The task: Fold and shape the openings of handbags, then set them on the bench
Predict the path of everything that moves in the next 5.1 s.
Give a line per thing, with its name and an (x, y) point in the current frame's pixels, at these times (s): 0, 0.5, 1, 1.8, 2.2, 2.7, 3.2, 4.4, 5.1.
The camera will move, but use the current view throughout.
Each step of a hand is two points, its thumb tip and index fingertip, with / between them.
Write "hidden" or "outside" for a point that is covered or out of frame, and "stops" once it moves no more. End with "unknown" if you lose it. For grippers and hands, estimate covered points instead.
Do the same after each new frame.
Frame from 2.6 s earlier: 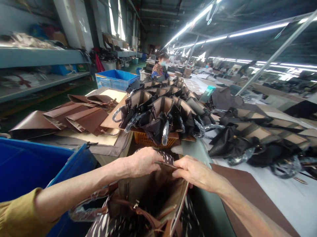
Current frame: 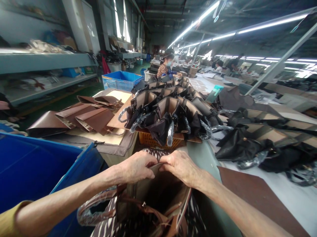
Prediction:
brown leather handbag with tan lining: (154, 199) (158, 198) (160, 192) (156, 188) (156, 189) (157, 189) (156, 190) (152, 187) (151, 190)
left hand: (152, 176)/(156, 175) (137, 186)/(144, 175) unknown
right hand: (162, 169)/(161, 169) (164, 170)/(163, 174) (166, 174)/(165, 174) (160, 155)/(172, 162) (160, 155)/(173, 161) (160, 154)/(172, 166) (166, 161)/(163, 166) (155, 159)/(160, 167) (149, 160)/(152, 167)

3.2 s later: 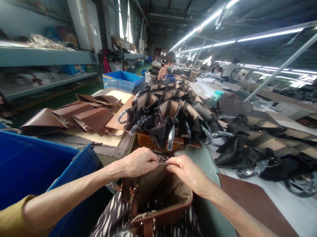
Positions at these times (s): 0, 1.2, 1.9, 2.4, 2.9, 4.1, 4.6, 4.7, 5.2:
brown leather handbag with tan lining: (158, 199) (153, 196) (153, 200) (151, 198) (151, 200) (164, 226) (169, 184) (168, 185) (157, 198)
left hand: (156, 164)/(151, 172) (139, 162)/(138, 169) (139, 164)/(133, 175) (134, 157)/(135, 169) (133, 166)/(129, 177) (160, 177)/(155, 174) (131, 175)/(132, 157) (136, 183)/(137, 160) (118, 190)/(138, 176)
right hand: (168, 168)/(165, 173) (157, 165)/(162, 174) (150, 167)/(154, 174) (143, 166)/(147, 174) (144, 168)/(149, 176) (153, 181)/(152, 188) unknown

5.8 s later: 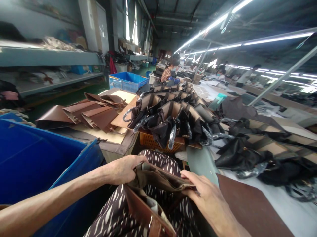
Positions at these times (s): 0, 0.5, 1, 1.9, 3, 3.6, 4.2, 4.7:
brown leather handbag with tan lining: (158, 199) (159, 197) (162, 185) (160, 186) (157, 186) (156, 187) (154, 188) (155, 190)
left hand: (133, 177)/(150, 172) (129, 171)/(150, 169) (137, 168)/(156, 169) (140, 169)/(154, 171) (141, 169)/(154, 170) (142, 168)/(149, 170) (144, 165)/(144, 167) (145, 161)/(145, 167)
right hand: (188, 189)/(182, 176) (190, 182)/(190, 187) (187, 173)/(182, 166) (178, 165)/(179, 170) (168, 161)/(172, 171) (155, 162)/(157, 167) (155, 160)/(155, 165) (153, 163)/(152, 162)

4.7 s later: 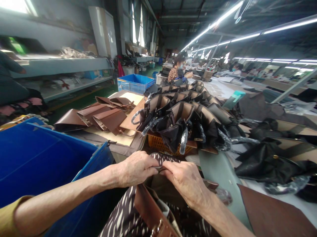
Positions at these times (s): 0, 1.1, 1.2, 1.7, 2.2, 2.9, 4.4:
brown leather handbag with tan lining: (168, 204) (171, 205) (170, 204) (176, 202) (177, 208) (160, 208) (171, 213)
left hand: (156, 170)/(156, 176) (160, 168)/(153, 175) (160, 168)/(152, 175) (162, 166)/(152, 171) (163, 172)/(151, 178) (151, 166)/(150, 166) (138, 190)/(152, 179)
right hand: (165, 171)/(163, 170) (174, 169)/(175, 176) (181, 170)/(184, 178) (206, 174)/(210, 187) (212, 181)/(209, 191) (154, 178)/(151, 171) (194, 190)/(197, 194)

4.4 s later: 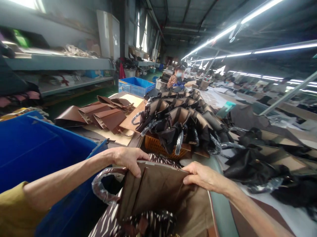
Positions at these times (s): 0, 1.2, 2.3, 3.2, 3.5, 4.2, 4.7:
left hand: (138, 180)/(150, 172) (140, 172)/(145, 172) (141, 178)/(149, 179) (151, 166)/(153, 170) (157, 167)/(160, 162) (168, 171)/(165, 172) (169, 172)/(164, 172)
right hand: (186, 183)/(188, 187) (179, 180)/(183, 184) (179, 177)/(186, 180) (182, 181)/(188, 181) (181, 181)/(184, 181) (178, 177)/(175, 176) (175, 173)/(178, 178)

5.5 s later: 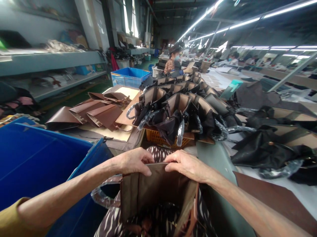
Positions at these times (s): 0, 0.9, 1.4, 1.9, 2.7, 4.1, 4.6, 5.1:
brown leather handbag with tan lining: (158, 199) (158, 200) (156, 199) (157, 204) (152, 202) (151, 208) (152, 200) (155, 200)
left hand: (148, 175)/(154, 172) (152, 169)/(145, 174) (135, 173)/(137, 176) (134, 173)/(136, 177) (137, 172)/(138, 178) (133, 177)/(134, 182) (145, 184)/(144, 180) (160, 175)/(156, 173)
right hand: (167, 169)/(169, 174) (156, 171)/(158, 175) (155, 170)/(163, 174) (155, 172)/(156, 175) (145, 173)/(153, 175) (139, 175)/(146, 182) (178, 175)/(170, 164) (173, 166)/(177, 170)

